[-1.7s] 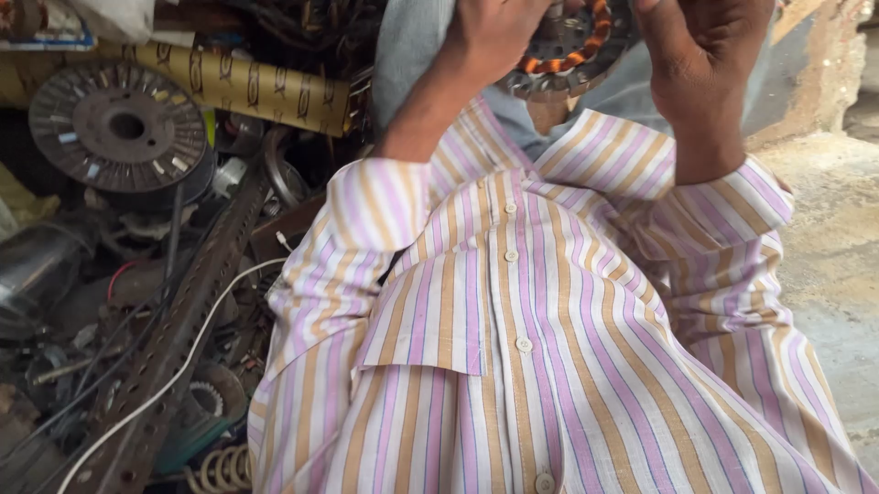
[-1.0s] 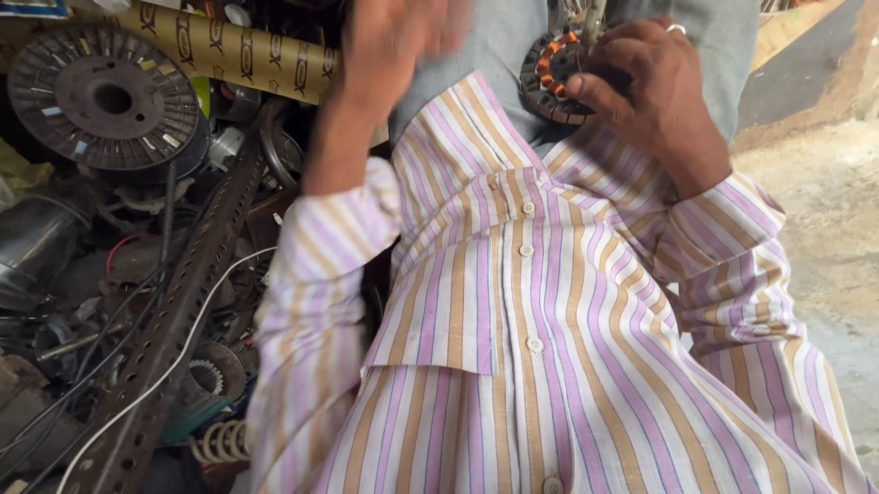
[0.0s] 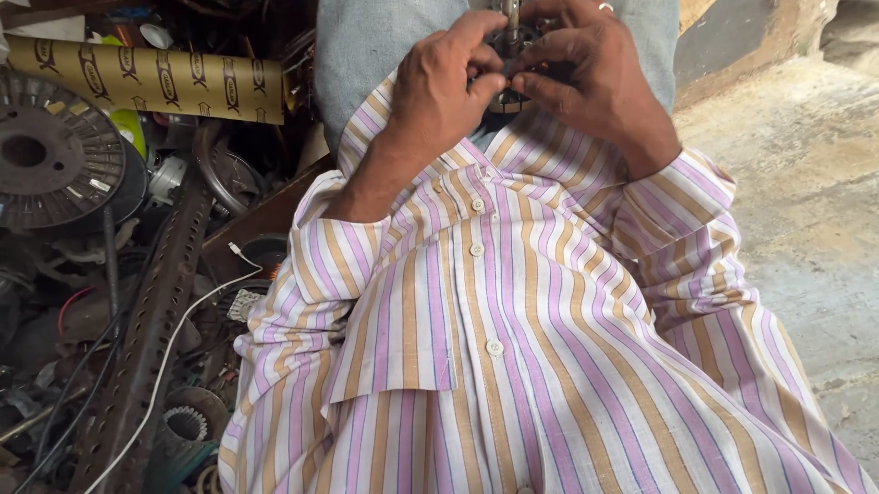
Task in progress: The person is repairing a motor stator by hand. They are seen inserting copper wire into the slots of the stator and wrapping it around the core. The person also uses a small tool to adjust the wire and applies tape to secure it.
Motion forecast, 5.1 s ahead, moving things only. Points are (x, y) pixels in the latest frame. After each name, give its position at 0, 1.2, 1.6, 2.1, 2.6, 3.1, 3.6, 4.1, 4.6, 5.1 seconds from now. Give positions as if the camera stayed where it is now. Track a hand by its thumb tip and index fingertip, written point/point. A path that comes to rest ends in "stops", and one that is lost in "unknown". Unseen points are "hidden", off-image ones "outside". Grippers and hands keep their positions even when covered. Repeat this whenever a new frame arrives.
left hand: (497, 73)/(496, 15) (478, 45)/(475, 45) (474, 72)/(493, 44) (498, 91)/(493, 72) (481, 64)/(471, 68) (486, 33)/(486, 36) (483, 78)/(473, 52) (500, 75)/(487, 73) (483, 46)/(483, 52) (508, 95)/(492, 72)
right hand: (520, 88)/(522, 66) (498, 72)/(493, 61) (493, 63)/(489, 50) (492, 74)/(489, 60) (503, 68)/(498, 52) (510, 87)/(497, 80) (500, 69)/(500, 44) (518, 74)/(503, 54) (517, 90)/(503, 77) (508, 85)/(497, 56)

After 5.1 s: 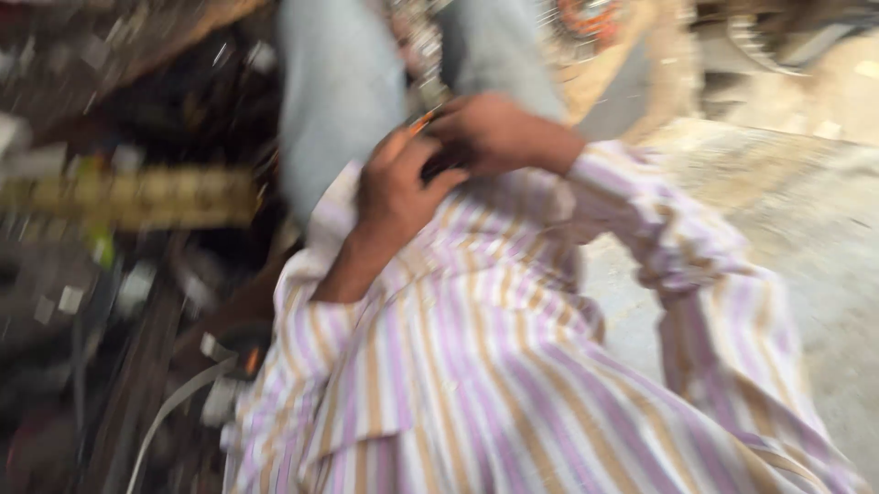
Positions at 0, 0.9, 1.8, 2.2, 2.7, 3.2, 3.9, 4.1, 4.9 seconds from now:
round motor stator with copper coils and steel shaft: (437, 151) (410, 153) (421, 146) (409, 134) (351, 165) (365, 163) (370, 178) (372, 175) (363, 176)
left hand: (449, 173)/(433, 156) (391, 142)/(391, 133) (375, 159)/(366, 133) (297, 132)/(392, 80) (300, 161)/(291, 80) (333, 163)/(310, 84) (292, 163)/(367, 117) (302, 166)/(365, 113) (345, 178)/(315, 101)
right hand: (449, 165)/(435, 144) (410, 163)/(402, 152) (406, 110)/(410, 74) (483, 127)/(484, 85) (410, 239)/(382, 188) (409, 217)/(403, 190) (420, 241)/(415, 202) (415, 233)/(412, 203) (430, 188)/(426, 185)

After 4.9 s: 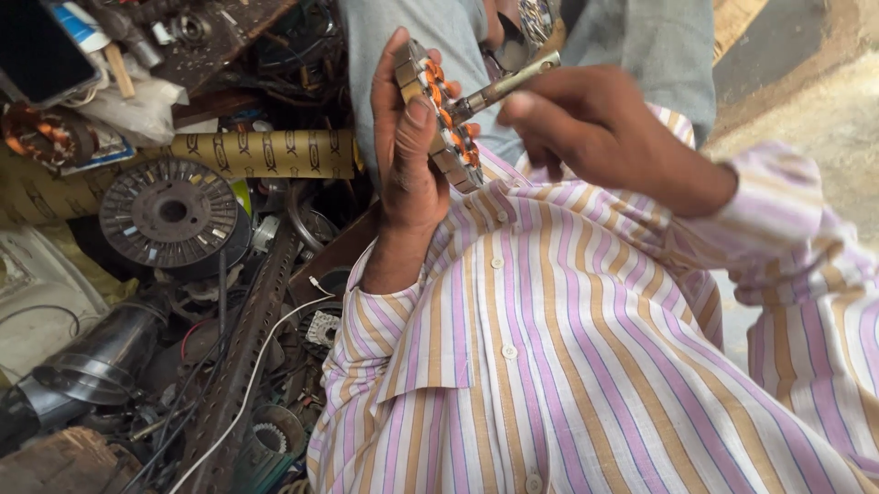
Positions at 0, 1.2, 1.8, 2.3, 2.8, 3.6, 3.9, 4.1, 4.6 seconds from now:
round motor stator with copper coils and steel shaft: (439, 115) (428, 142) (448, 145) (414, 162) (405, 166) (402, 140) (407, 158) (461, 135) (543, 126)
left hand: (419, 113)/(398, 44) (324, 137)/(439, 41) (436, 188)/(444, 59) (330, 199)/(426, 65) (290, 192)/(415, 59) (326, 192)/(363, 28) (366, 246)/(351, 52) (336, 155)/(444, 100) (491, 207)/(485, 89)
right hand: (502, 121)/(500, 120) (568, 111)/(572, 94) (470, 159)/(472, 135) (543, 163)/(547, 155) (579, 165)/(578, 155) (548, 156)/(554, 140) (527, 153)/(504, 110) (512, 186)/(502, 142) (648, 29)/(493, 51)

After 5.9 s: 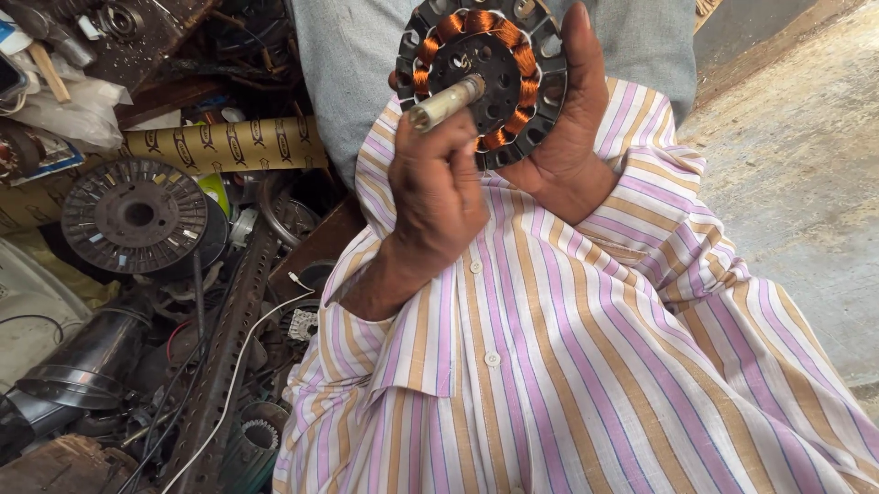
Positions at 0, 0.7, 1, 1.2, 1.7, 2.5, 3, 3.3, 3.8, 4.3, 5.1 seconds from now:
round motor stator with copper coils and steel shaft: (481, 80) (479, 83) (458, 104) (440, 95) (373, 168) (420, 164) (426, 167) (426, 167) (419, 168) (413, 168) (415, 174)
left hand: (464, 138)/(453, 121) (477, 153)/(466, 130) (352, 168)/(346, 116) (460, 213)/(327, 103) (445, 194)/(302, 105) (393, 161)/(390, 136) (407, 157)/(403, 153) (404, 159)/(398, 147) (401, 154)/(401, 146) (397, 145)/(388, 120) (400, 111)/(386, 69)
right hand: (586, 22)/(464, 35) (575, 1)/(489, 36) (531, 22)/(418, 44) (487, 19)/(405, 42) (453, 98)/(436, 64) (448, 124)/(445, 124) (457, 131)/(452, 128) (457, 129)/(453, 127) (470, 95)/(468, 96) outside (431, 92)/(409, 39)

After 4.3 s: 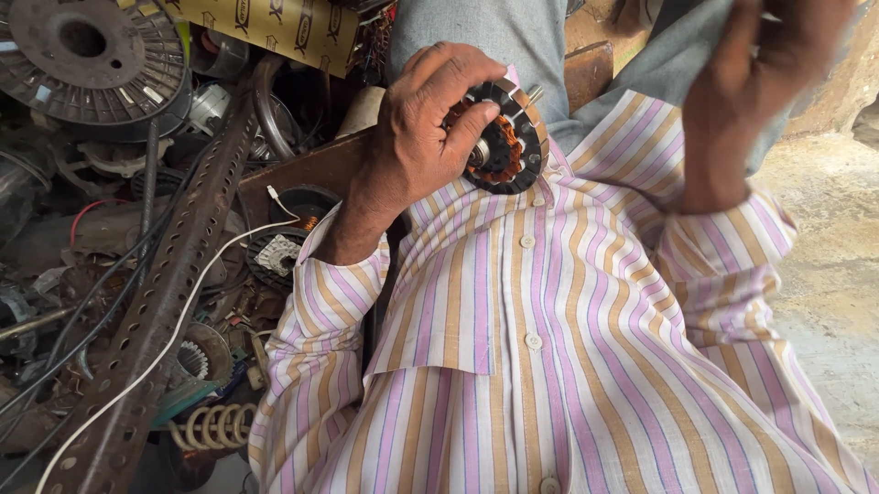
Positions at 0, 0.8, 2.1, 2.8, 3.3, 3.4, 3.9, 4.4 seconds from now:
round motor stator with copper coils and steel shaft: (497, 136) (496, 144) (487, 121) (460, 104) (458, 72) (461, 64) (463, 31) (424, 54)
left hand: (488, 104)/(496, 72) (515, 69)/(526, 14) (538, 176)/(469, 40) (489, 167)/(488, 68) (488, 143)/(480, 2) (504, 100)/(498, 15) (512, 48)/(501, 43) (431, 64)/outside
right hand: outside (556, 64)/outside (540, 63)/(536, 66) (517, 58)/(508, 63) (505, 66)/(500, 63) (508, 67)/(502, 65) (519, 51)/(519, 51) (488, 49)/(488, 51)

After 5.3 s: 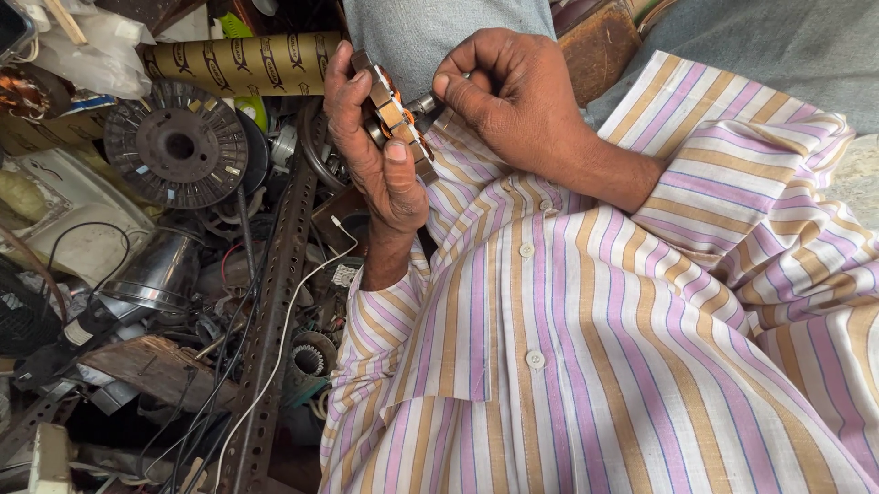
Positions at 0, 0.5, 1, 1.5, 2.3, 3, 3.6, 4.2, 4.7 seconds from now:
round motor stator with copper coils and steel shaft: (394, 118) (396, 118) (405, 114) (401, 111) (400, 116) (405, 116) (415, 100) (418, 73) (429, 60)
left hand: (391, 147)/(360, 78) (397, 142)/(366, 78) (427, 123)/(397, 76) (428, 96)/(417, 71) (456, 174)/(360, 67) (468, 166)/(374, 61) (405, 97)/(387, 50) (343, 49)/(350, 47) (410, 20)/(406, 13)
right hand: (440, 83)/(448, 85) (434, 87)/(442, 88) (457, 96)/(446, 96) (452, 83)/(457, 81) (447, 81)/(452, 85) (429, 92)/(429, 90) (450, 71)/(438, 68) (459, 40)/(444, 38) (456, 18)/(455, 13)

